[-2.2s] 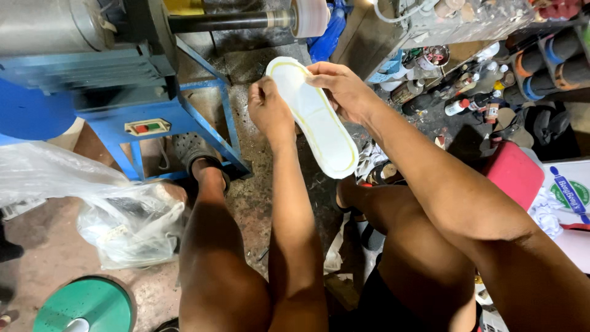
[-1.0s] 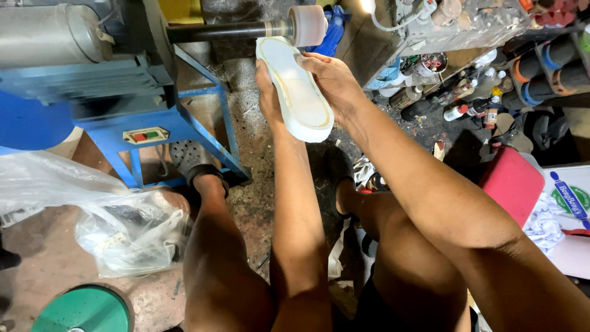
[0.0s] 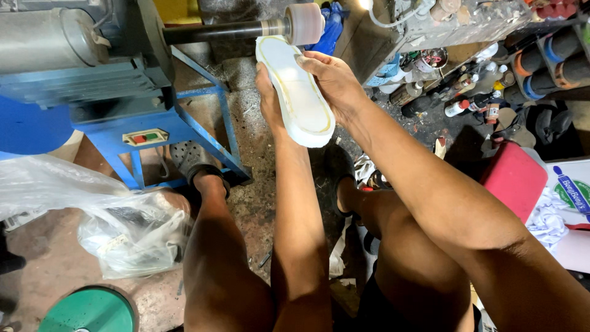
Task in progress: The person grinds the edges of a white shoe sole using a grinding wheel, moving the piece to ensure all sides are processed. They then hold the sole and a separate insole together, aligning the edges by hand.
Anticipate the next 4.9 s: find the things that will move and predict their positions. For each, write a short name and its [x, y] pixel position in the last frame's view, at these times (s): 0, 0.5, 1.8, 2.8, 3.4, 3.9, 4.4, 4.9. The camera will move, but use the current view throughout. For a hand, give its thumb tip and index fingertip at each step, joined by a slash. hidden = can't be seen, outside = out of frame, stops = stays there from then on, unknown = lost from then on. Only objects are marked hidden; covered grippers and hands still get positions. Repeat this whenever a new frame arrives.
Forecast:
white foam shoe sole: [296, 90] [299, 94] [308, 96] [315, 96] [319, 94] [316, 92] [320, 94] [310, 120]
left hand: [256, 70]/[283, 58] [260, 74]/[286, 60] [271, 76]/[297, 67] [281, 72]/[305, 67] [284, 69]/[311, 63] [282, 68]/[308, 64] [291, 73]/[311, 75] [282, 75]/[287, 80]
right hand: [300, 58]/[292, 56] [303, 61]/[295, 59] [313, 65]/[305, 61] [323, 66]/[314, 61] [327, 65]/[317, 61] [324, 63]/[315, 58] [328, 65]/[319, 59] [313, 100]/[308, 96]

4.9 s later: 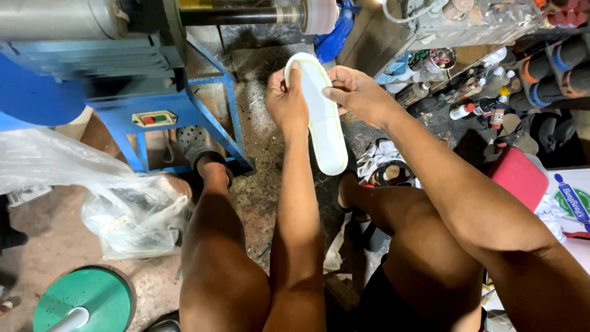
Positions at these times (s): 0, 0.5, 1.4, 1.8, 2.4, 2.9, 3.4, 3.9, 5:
white foam shoe sole: [319, 113] [318, 115] [313, 111] [315, 122] [326, 124] [317, 116] [303, 93] [289, 80] [280, 68]
left hand: [293, 65]/[298, 71] [288, 69]/[289, 60] [295, 77]/[296, 67] [299, 78]/[298, 69] [297, 72]/[300, 76] [284, 72]/[296, 60] [284, 69]/[270, 47] [314, 71]/[259, 42] [315, 65]/[267, 39]
right hand: [324, 92]/[319, 88] [321, 96]/[319, 91] [307, 117]/[303, 80] [325, 82]/[310, 88] [325, 75]/[315, 88] [320, 70]/[313, 76] [313, 58]/[303, 63] [316, 60]/[309, 58] [309, 48]/[303, 50]

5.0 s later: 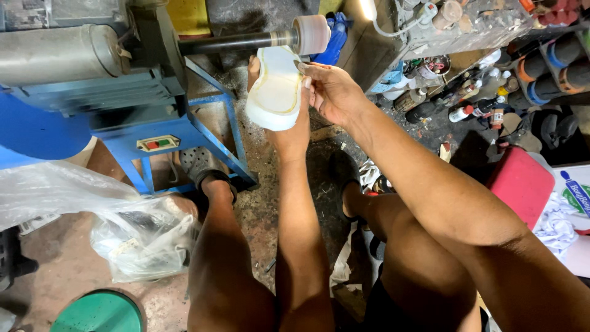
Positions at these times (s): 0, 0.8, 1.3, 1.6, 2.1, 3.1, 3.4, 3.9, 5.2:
white foam shoe sole: [277, 87] [285, 86] [286, 89] [287, 90] [288, 94] [291, 100] [294, 100] [302, 96] [319, 122]
left hand: [309, 82]/[262, 62] [315, 79]/[269, 60] [318, 80]/[273, 62] [319, 82]/[278, 65] [319, 81]/[286, 67] [324, 96]/[307, 88] [325, 93]/[299, 76] [334, 91]/[302, 70] [307, 101]/[315, 91]
right hand: [303, 65]/[298, 67] [308, 61]/[303, 63] [310, 65]/[305, 63] [311, 66]/[305, 63] [313, 70]/[307, 65] [321, 75]/[315, 70] [326, 76]/[319, 72] [332, 76]/[325, 72] [313, 99]/[309, 87]

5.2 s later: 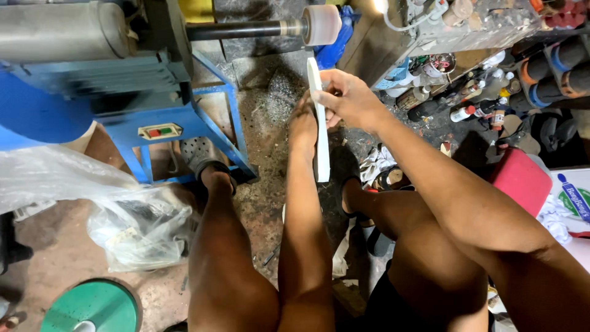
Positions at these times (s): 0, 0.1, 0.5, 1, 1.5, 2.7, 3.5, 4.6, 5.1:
white foam shoe sole: [321, 118] [321, 116] [315, 110] [317, 110] [317, 114] [327, 115] [330, 108] [322, 110] [315, 117]
left hand: [309, 97]/[317, 86] [309, 88]/[328, 91] [302, 78]/[321, 86] [302, 80]/[316, 77] [306, 85]/[310, 73] [327, 92]/[304, 77] [330, 89]/[303, 67] [330, 113]/[306, 85] [301, 103]/[292, 88]
right hand: [315, 95]/[311, 82] [316, 87]/[311, 77] [314, 72]/[308, 68] [315, 70]/[308, 67] [316, 83]/[311, 74] [320, 82]/[310, 85] [314, 62]/[320, 87] [319, 95]/[309, 78] [316, 96]/[314, 87]

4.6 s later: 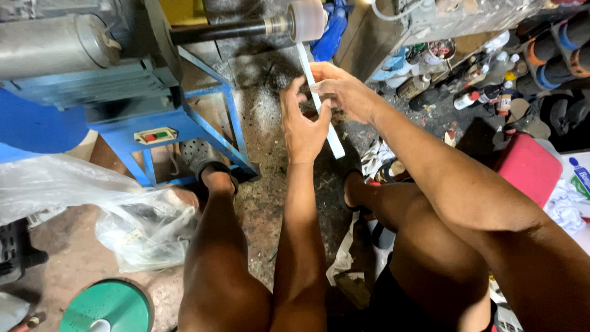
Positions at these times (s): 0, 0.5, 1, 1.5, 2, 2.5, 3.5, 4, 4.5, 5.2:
white foam shoe sole: [319, 102] [313, 109] [313, 113] [307, 111] [304, 106] [307, 105] [311, 110] [312, 107] [311, 103] [312, 102]
left hand: [327, 104]/[301, 77] [298, 96]/[289, 82] [301, 88]/[303, 78] [307, 90]/[302, 73] [306, 83]/[300, 68] [311, 93]/[299, 69] [302, 95]/[289, 73] [327, 109]/[294, 72] [323, 99]/[297, 69] [325, 108]/[296, 67]
right hand: [315, 87]/[305, 70] [312, 88]/[310, 79] [313, 78]/[300, 77] [305, 77]/[302, 82] [303, 67]/[299, 74] [305, 76]/[301, 71] [315, 75]/[306, 70] [312, 78]/[310, 67] [307, 70]/[310, 58] [315, 76]/[313, 58]

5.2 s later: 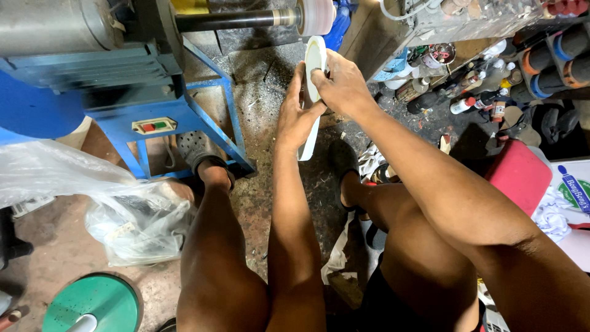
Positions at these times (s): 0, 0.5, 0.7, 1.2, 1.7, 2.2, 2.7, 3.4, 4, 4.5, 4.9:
white foam shoe sole: [313, 99] [320, 92] [330, 103] [321, 118] [323, 119] [326, 119] [322, 117] [321, 122] [321, 100] [320, 88] [318, 89]
left hand: [326, 105]/[299, 62] [336, 106]/[303, 57] [314, 79]/[309, 59] [290, 86]/[293, 79] [279, 98]/[315, 71] [290, 85]/[309, 80] [255, 84]/[269, 97] [290, 91]/[296, 85] [300, 77]/[313, 77] [291, 55]/[302, 54] [289, 54]/[293, 50]
right hand: [318, 72]/[317, 54] [328, 73]/[325, 57] [336, 72]/[326, 60] [324, 95]/[315, 81] [323, 162]/[347, 113] [325, 163]/[354, 114] [324, 145]/[337, 105] [328, 117]/[316, 115] [318, 92]/[311, 92] [313, 67]/[306, 79] [312, 74]/[303, 74]

